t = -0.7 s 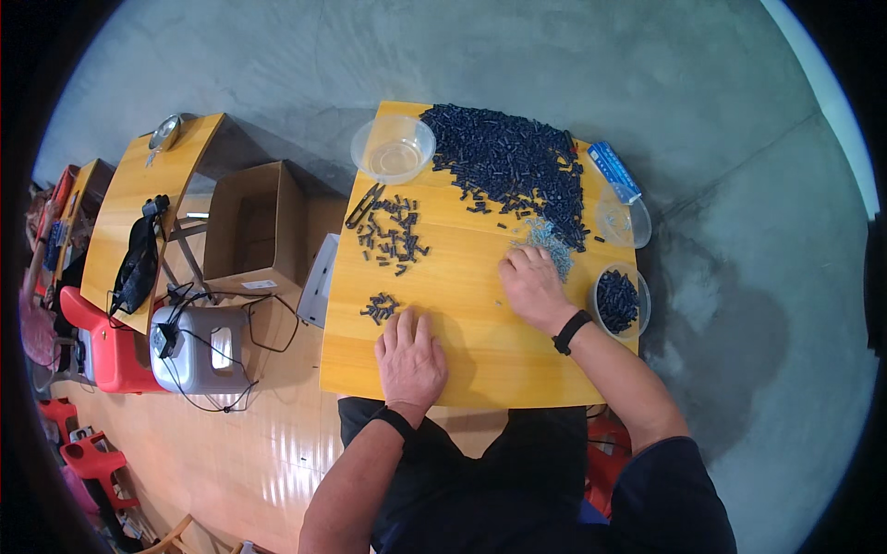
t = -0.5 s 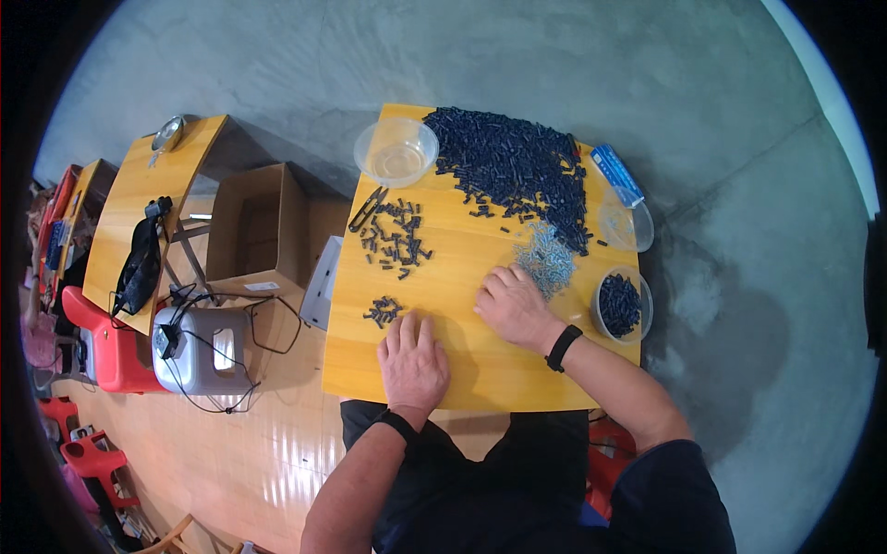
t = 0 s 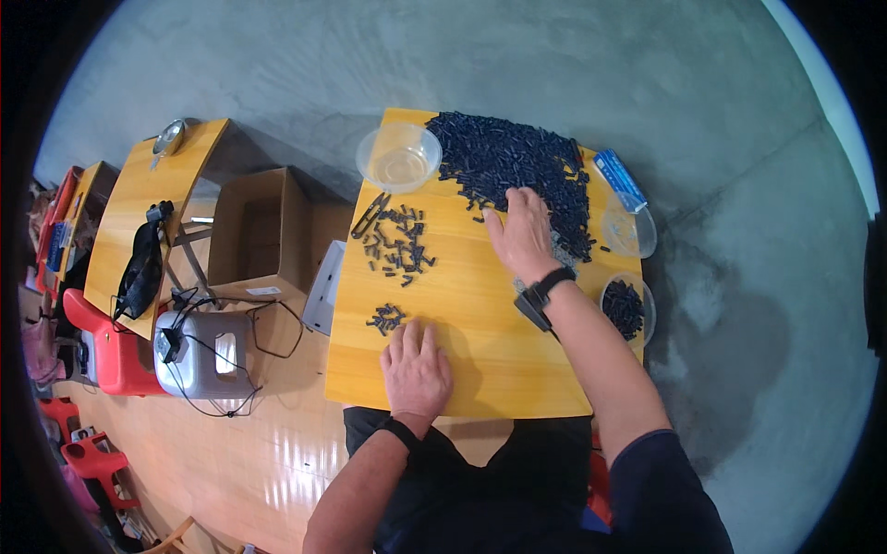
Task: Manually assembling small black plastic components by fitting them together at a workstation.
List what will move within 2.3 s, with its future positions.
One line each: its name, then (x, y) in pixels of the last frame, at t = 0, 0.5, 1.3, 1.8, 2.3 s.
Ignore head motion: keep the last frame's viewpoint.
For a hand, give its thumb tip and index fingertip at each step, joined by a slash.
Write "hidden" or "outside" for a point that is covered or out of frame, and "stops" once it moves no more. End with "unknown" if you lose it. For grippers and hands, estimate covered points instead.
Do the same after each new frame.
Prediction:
handful of small black plastic parts: (516, 205) (501, 190) (496, 188) (489, 186) (489, 185)
right hand: (487, 219)/(505, 202) (467, 197)/(505, 180) (467, 196)/(490, 181) (466, 197)/(477, 181) (464, 194)/(477, 180)

